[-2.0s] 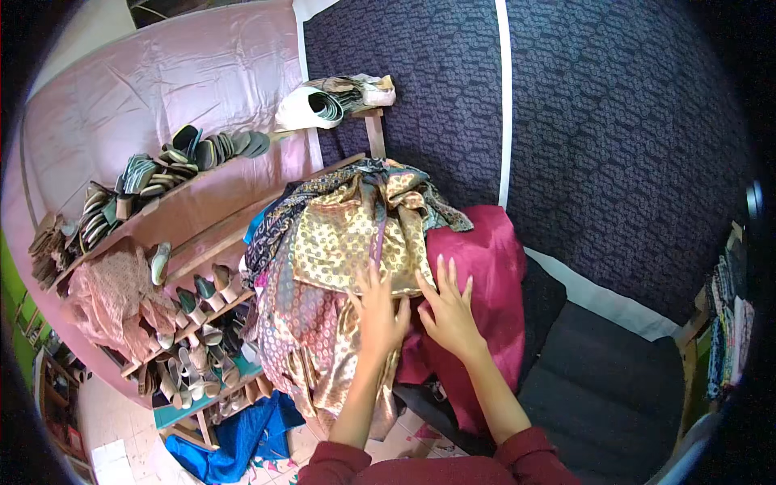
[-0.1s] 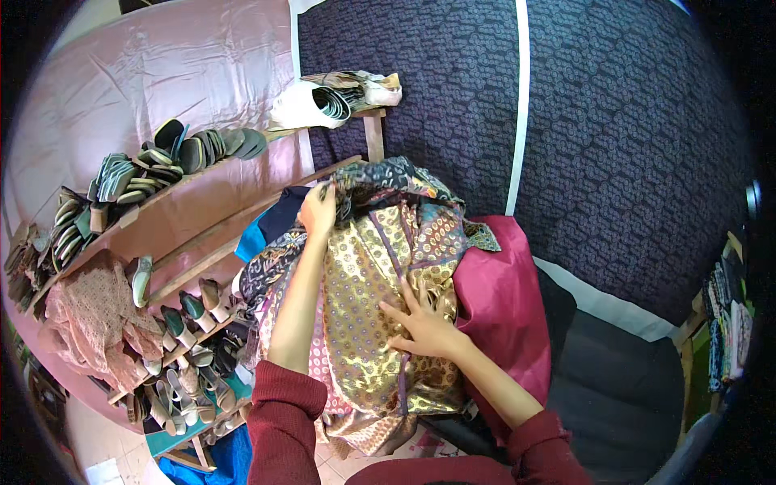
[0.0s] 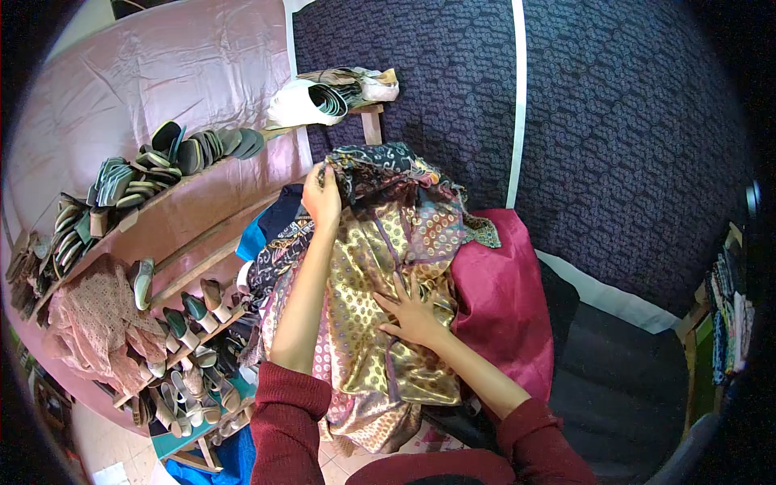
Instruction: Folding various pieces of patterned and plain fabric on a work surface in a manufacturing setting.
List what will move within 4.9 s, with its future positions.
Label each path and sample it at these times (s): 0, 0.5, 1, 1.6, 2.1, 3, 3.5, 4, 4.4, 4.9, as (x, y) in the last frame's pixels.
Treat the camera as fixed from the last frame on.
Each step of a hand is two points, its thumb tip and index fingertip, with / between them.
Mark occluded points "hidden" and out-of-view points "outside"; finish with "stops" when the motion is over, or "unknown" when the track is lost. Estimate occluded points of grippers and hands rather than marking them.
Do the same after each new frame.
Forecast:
black batik patterned fabric: (364, 170) (396, 246) (392, 301) (404, 328) (400, 324) (383, 411) (369, 474) outside outside (232, 457)
left hand: (322, 167)/(318, 163) (354, 275)/(353, 264) (394, 317)/(348, 269) (381, 327)/(381, 304) (390, 344)/(399, 323) (366, 381)/(354, 354) (330, 416)/(323, 400) (289, 465)/(270, 445) (268, 476)/(244, 456) (235, 381)/(231, 367)
right hand: (378, 331)/(372, 297) (423, 266)/(436, 232) (401, 289)/(402, 271) (459, 271)/(461, 236) (406, 369)/(388, 352) (369, 436)/(359, 430) (366, 437)/(339, 409) (291, 463)/(275, 422) (263, 459)/(250, 439) (266, 436)/(253, 419)

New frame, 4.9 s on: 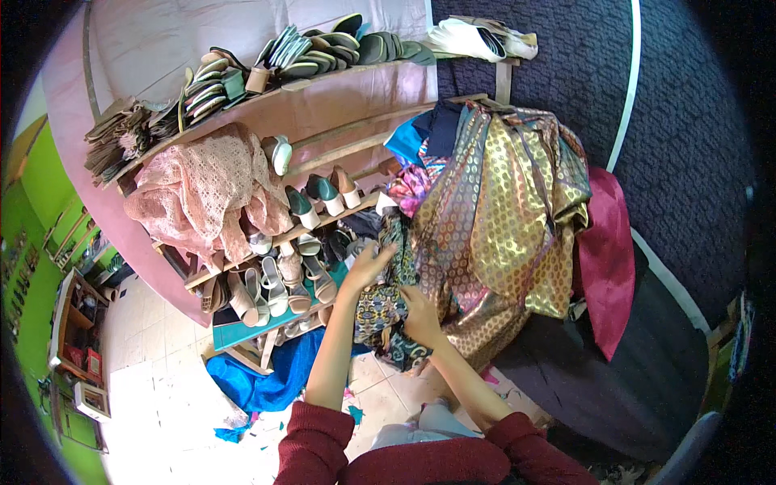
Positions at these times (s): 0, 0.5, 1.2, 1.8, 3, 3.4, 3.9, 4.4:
black batik patterned fabric: (384, 318) (391, 283) (391, 271) (381, 251) (395, 197) (380, 149) (421, 96) (441, 93)
left hand: (391, 248)/(379, 240) (373, 259)/(377, 246) (359, 253)/(364, 245) (345, 230)/(345, 236) (386, 236)/(376, 190) (375, 150)/(356, 139) (430, 154)/(431, 113) (430, 119)/(438, 101)
right hand: (401, 311)/(397, 289) (402, 275)/(393, 251) (406, 239)/(382, 219) (423, 226)/(404, 193) (397, 184)/(402, 156) (379, 214)/(395, 170) (446, 86)/(449, 81) (468, 92)/(475, 82)

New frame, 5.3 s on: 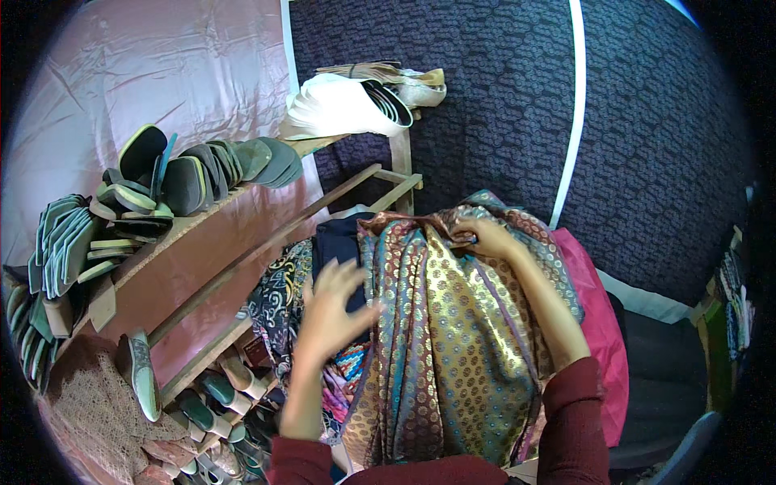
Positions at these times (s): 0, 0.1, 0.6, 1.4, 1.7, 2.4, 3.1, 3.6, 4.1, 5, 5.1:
gold and purple dotted brocade fabric: (458, 327) (457, 326) (480, 321) (474, 350) (491, 354) (500, 379) (489, 381) (484, 380) (480, 407) (416, 392) (416, 398)
left hand: (379, 304)/(360, 271) (410, 356)/(371, 308) (387, 383)/(386, 355) (356, 325)/(352, 309) (365, 338)/(363, 323) (401, 425)/(419, 419) (448, 446)/(486, 436) (298, 396)/(307, 377) (256, 355)/(258, 340) (398, 406)/(432, 369) (335, 393)/(389, 358)
right hand: (472, 248)/(454, 228) (486, 240)/(466, 225) (590, 232)/(588, 220) (648, 375)/(650, 356) (672, 379)/(668, 369) (693, 418)/(695, 411) (564, 444)/(562, 434) (687, 374)/(683, 367) (707, 405)/(708, 394) outside/(468, 468) outside/(473, 470)

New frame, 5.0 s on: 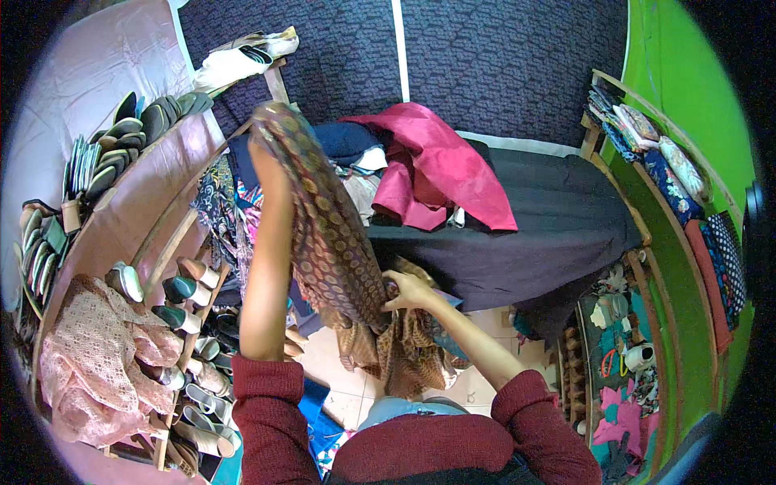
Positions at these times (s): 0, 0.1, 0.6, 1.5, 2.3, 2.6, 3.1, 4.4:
gold and purple dotted brocade fabric: (346, 267) (348, 272) (341, 279) (337, 255) (369, 233) (325, 221) (357, 156) (357, 174)
left hand: (262, 123)/(278, 116) (237, 114)/(255, 104) (272, 125)/(280, 115) (296, 168)/(293, 158) (366, 213)/(367, 186) (278, 139)/(272, 127) (329, 53)/(312, 44) (352, 230)/(356, 221)
right hand: (387, 305)/(386, 275) (396, 300)/(397, 285) (351, 301)/(356, 278) (411, 248)/(422, 223) (372, 151)/(369, 139) (422, 199)/(418, 193) (425, 164)/(422, 161) (441, 178)/(437, 178)

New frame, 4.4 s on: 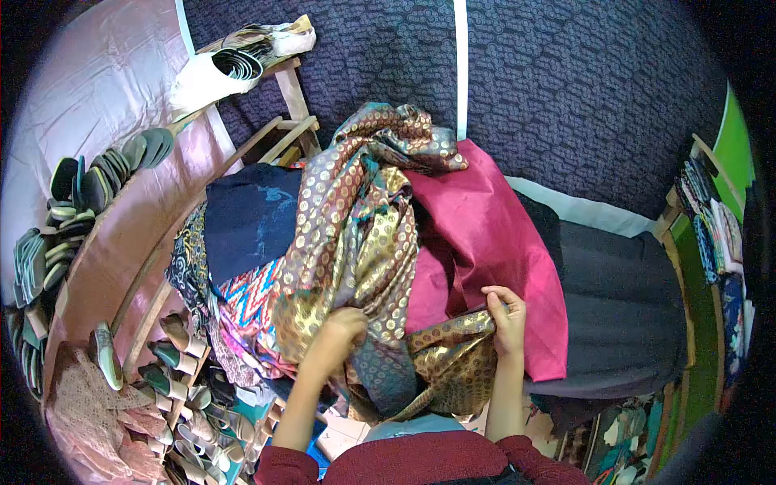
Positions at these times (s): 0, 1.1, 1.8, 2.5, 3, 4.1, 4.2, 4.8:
gold and purple dotted brocade fabric: (370, 267) (463, 449) outside outside outside outside outside outside
left hand: (356, 340)/(362, 329) (474, 381)/(484, 372) (577, 484)/(588, 464) outside outside (461, 454)/(468, 436) (423, 437)/(422, 412) outside
right hand: (489, 295)/(484, 292) (595, 484)/(615, 460) unknown

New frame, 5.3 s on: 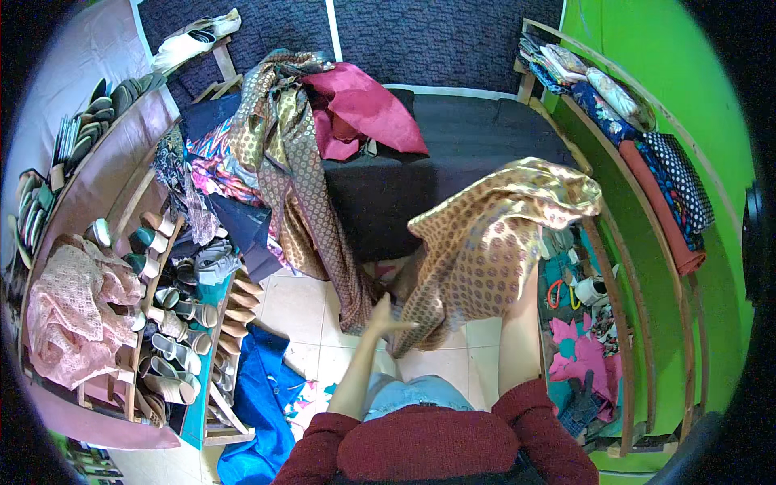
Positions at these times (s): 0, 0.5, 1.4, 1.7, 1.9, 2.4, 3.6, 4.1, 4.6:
gold and purple dotted brocade fabric: (449, 267) (499, 301) (389, 316) (387, 316) (394, 320) (419, 298) (416, 294) (382, 304) (371, 276)
left hand: (420, 328)/(389, 292) (464, 319)/(457, 314) (479, 328)/(493, 306) (463, 337)/(463, 303) (447, 347)/(449, 321) (400, 247)/(399, 239) (389, 258)/(390, 246) (337, 321)/(345, 311) (290, 213)/(296, 192)
right hand: (499, 243)/(494, 230) (525, 321)/(530, 305) (488, 328)/(478, 296) (505, 324)/(502, 309) (537, 318)/(536, 305) (507, 335)/(507, 311) (539, 278)/(540, 259) (444, 340)/(436, 329) (501, 282)/(502, 263)

